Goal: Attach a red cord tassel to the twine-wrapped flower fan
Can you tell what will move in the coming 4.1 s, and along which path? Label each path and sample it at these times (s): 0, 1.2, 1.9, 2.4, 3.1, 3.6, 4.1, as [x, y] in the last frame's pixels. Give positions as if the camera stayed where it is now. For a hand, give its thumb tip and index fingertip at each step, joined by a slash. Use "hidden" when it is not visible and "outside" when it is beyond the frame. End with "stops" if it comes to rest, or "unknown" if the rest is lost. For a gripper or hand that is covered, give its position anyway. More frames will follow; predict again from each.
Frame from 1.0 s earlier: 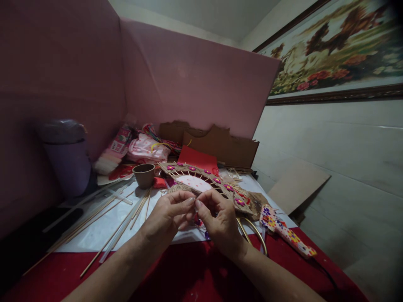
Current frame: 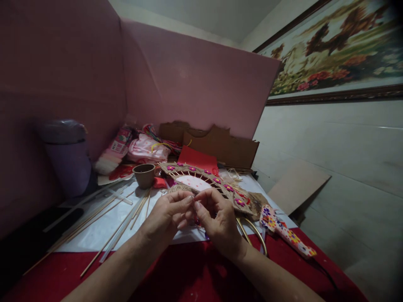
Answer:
red beaded cord: [197, 220] [194, 210] [194, 217] stops

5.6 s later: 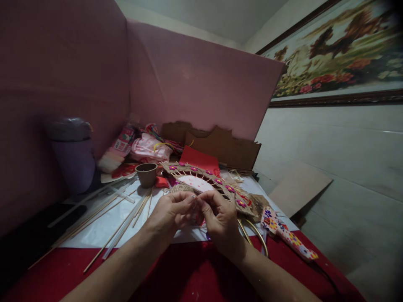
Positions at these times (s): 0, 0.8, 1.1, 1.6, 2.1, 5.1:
left hand: [199, 196]/[198, 203] [199, 195]/[196, 203] [197, 194]/[194, 199] [198, 195]/[197, 201] [200, 195]/[196, 201] [189, 186]/[182, 188]

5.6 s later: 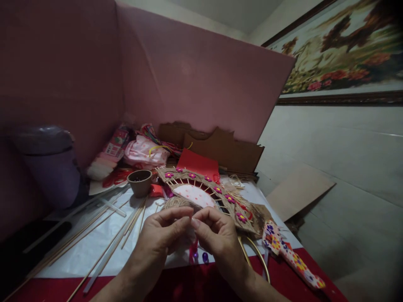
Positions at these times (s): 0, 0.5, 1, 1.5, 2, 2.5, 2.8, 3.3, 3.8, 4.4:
small pearl bead: hidden hidden hidden [182, 212] [187, 216] stops
left hand: [192, 217]/[191, 212] [194, 213]/[186, 225] [191, 212]/[190, 219] [188, 210]/[187, 208] [192, 214]/[192, 214] [193, 216]/[193, 217] [193, 217]/[190, 215] stops
right hand: [192, 220]/[195, 229] [192, 225]/[191, 230] [192, 225]/[191, 228] [198, 220]/[199, 229] [197, 225]/[200, 236] stops

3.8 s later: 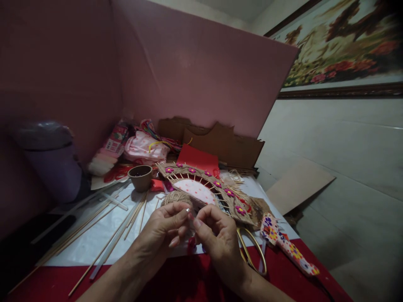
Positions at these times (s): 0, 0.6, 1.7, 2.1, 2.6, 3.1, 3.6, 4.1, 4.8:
left hand: [192, 210]/[189, 210] [192, 211]/[188, 209] [193, 211]/[189, 209] [193, 212]/[190, 209] [194, 214]/[189, 210] [195, 216]/[190, 213] [195, 215]/[191, 214] [195, 216]/[191, 215] [198, 217]/[194, 219]

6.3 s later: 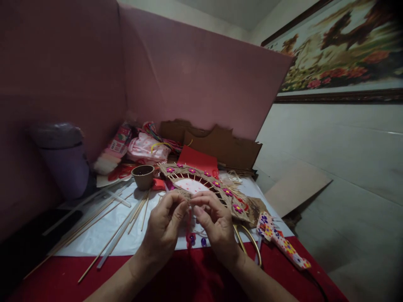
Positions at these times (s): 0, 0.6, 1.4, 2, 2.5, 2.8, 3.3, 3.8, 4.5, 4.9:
red beaded cord: [190, 226] [190, 231] [191, 226] [198, 211] [199, 211] [200, 211] [205, 208] [213, 207] [204, 212] [205, 213]
left hand: [187, 204]/[188, 209] [189, 206]/[189, 213] [195, 205]/[197, 214] [198, 211]/[197, 219] [197, 213]/[197, 220] [195, 207]/[202, 217] [197, 212]/[202, 218] [205, 234]/[203, 241] [212, 233]/[208, 224] [205, 223]/[209, 229]
right hand: [195, 208]/[191, 207] [192, 212]/[190, 217] [195, 206]/[196, 210] [218, 185]/[219, 190] [221, 183]/[225, 188] [222, 182]/[224, 188] [225, 182]/[227, 187] [234, 182]/[235, 185] [220, 189]/[218, 192] [221, 187]/[218, 191]

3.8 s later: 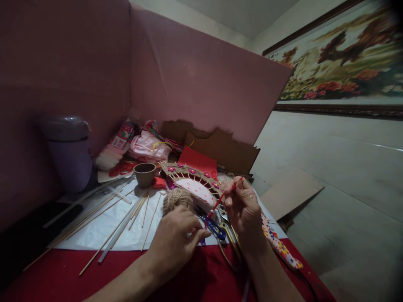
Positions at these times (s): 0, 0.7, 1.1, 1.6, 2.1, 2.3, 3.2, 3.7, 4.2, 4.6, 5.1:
red beaded cord: [216, 206] [207, 210] [207, 211] [207, 211] [209, 210] [212, 212] [206, 216] [206, 209] [190, 222] stops
left hand: [206, 231]/[204, 238] [214, 230]/[210, 222] [208, 221]/[210, 227] [208, 220]/[209, 226] [203, 213]/[209, 222] [202, 212]/[209, 221] [211, 221]/[209, 209] [207, 214]/[202, 224] [194, 203]/[192, 210] stops
right hand: [236, 182]/[237, 186] [224, 188]/[221, 192] [225, 187]/[221, 190] [222, 186]/[222, 188] [225, 185]/[226, 189] [227, 184]/[227, 187] [213, 196]/[213, 199] [223, 185]/[221, 189] [207, 200]/[205, 208] [210, 197]/[210, 194] [210, 192]/[211, 191]

